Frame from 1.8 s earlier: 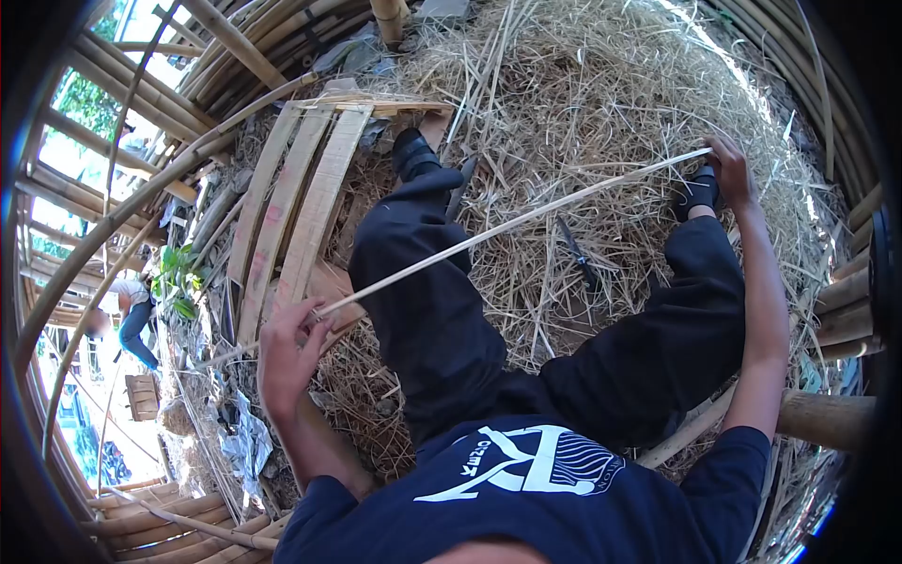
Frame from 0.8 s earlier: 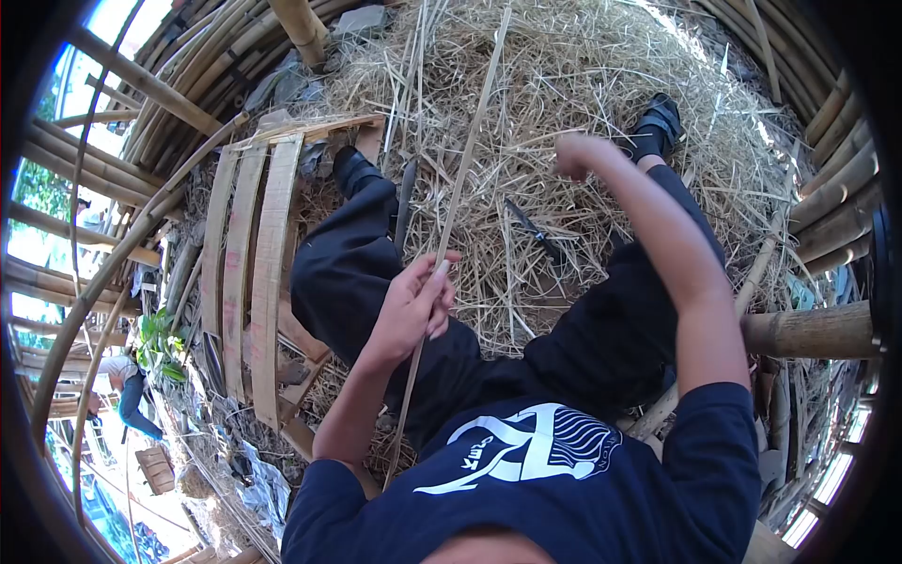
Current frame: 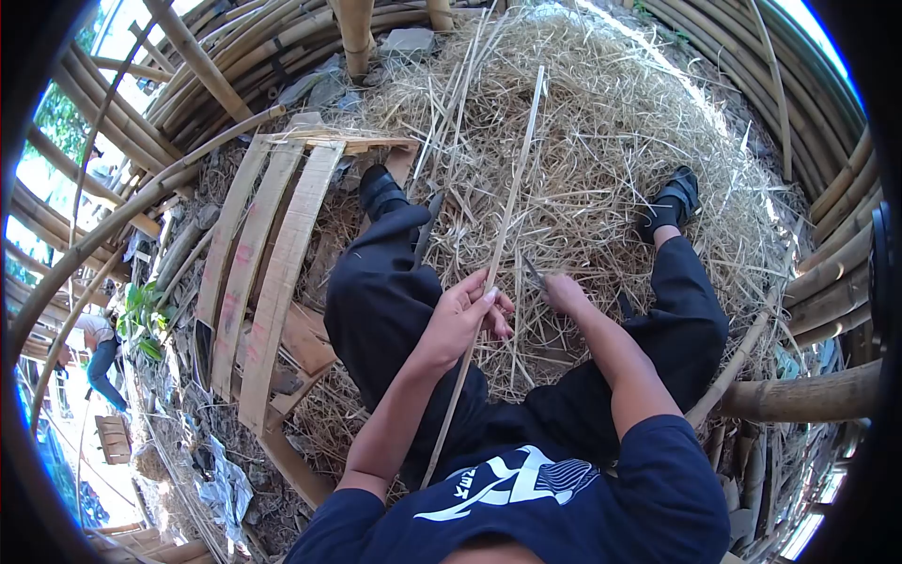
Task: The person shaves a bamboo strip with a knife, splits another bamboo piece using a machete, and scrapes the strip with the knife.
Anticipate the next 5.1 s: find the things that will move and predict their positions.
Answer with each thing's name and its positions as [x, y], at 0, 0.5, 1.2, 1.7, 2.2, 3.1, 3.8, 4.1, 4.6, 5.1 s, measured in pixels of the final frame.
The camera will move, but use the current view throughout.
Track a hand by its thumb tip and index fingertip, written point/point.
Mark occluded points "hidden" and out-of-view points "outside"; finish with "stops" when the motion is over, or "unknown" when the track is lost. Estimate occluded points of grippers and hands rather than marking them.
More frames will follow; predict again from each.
long thin bamboo strip: [495, 262] [490, 252] [501, 252] [499, 260] [509, 255] [500, 246] [500, 239] [524, 252] [499, 247] [491, 244]
black-handled knife: [541, 281] [551, 226] [528, 176] [570, 187] [560, 201] [516, 242] [621, 139] [594, 156] [529, 226] [528, 243]
left hand: [495, 294]/[503, 271] [486, 280]/[485, 263] [501, 271]/[509, 265] [501, 277]/[510, 277] [507, 274]/[515, 263] [498, 272]/[509, 266] [492, 277]/[504, 267] [513, 283]/[526, 278] [497, 269]/[508, 263] [492, 274]/[502, 277]
right hand: [544, 292]/[549, 283] [553, 221]/[558, 213] [511, 192]/[526, 207] [545, 206]/[548, 216] [537, 223]/[553, 224] [523, 262]/[537, 260] [620, 144]/[623, 159] [549, 164]/[554, 192] [518, 243]/[533, 246] [519, 258]/[534, 251]

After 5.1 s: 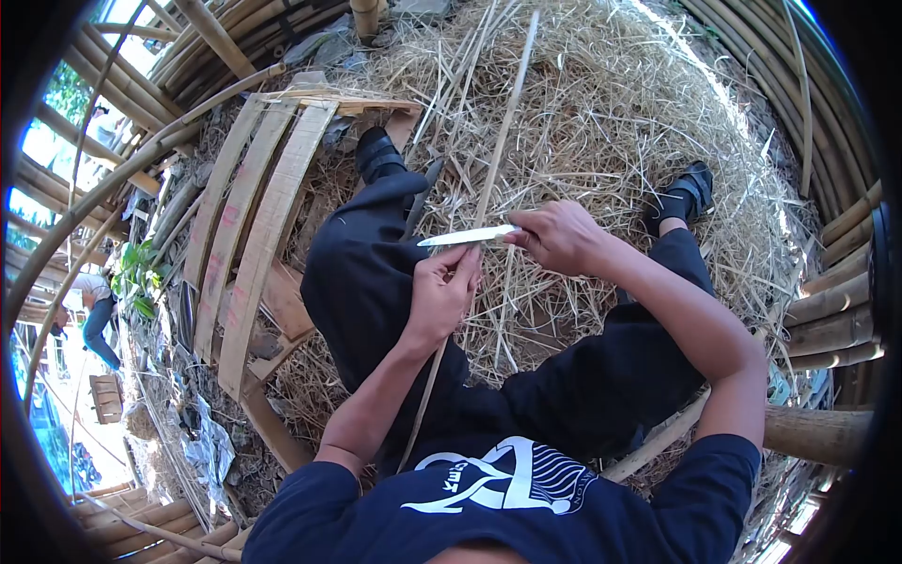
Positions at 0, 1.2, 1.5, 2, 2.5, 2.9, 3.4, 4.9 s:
long thin bamboo strip: [479, 220] [471, 210] [483, 211] [492, 207] [498, 213] [497, 212] [483, 220] [488, 225]
black-handled knife: [502, 230] [512, 187] [514, 187] [521, 186] [527, 188] [544, 168] [508, 209] [533, 184]
left hand: [476, 253]/[488, 257] [469, 225]/[481, 236] [483, 219]/[496, 219] [490, 219]/[505, 225] [496, 225]/[506, 231] [496, 228]/[509, 234] [482, 226]/[495, 235] [487, 237]/[497, 239]
right hand: [508, 238]/[527, 232] [523, 202]/[550, 220] [522, 195]/[544, 201] [524, 192]/[548, 198] [532, 194]/[552, 192] [545, 173]/[574, 182] [512, 215]/[538, 221] [533, 182]/[551, 222]

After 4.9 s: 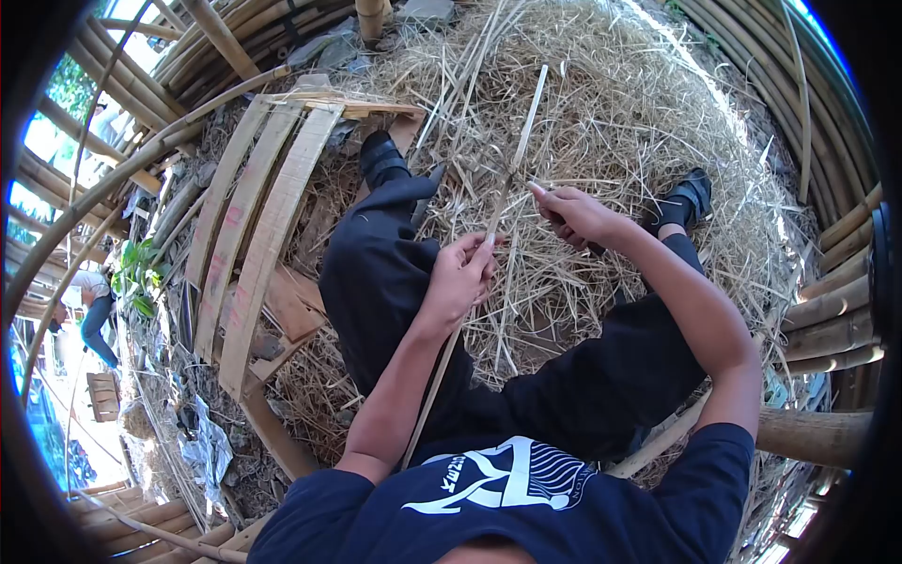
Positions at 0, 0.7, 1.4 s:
long thin bamboo strip: [492, 230] [462, 225] [346, 43]
black-handled knife: [536, 190] [507, 198] [512, 191]
left hand: [491, 241]/[500, 243] [465, 233]/[458, 231] [467, 143]/[466, 146]
right hand: [536, 188]/[553, 227] [527, 221]/[531, 213] [509, 201]/[516, 197]

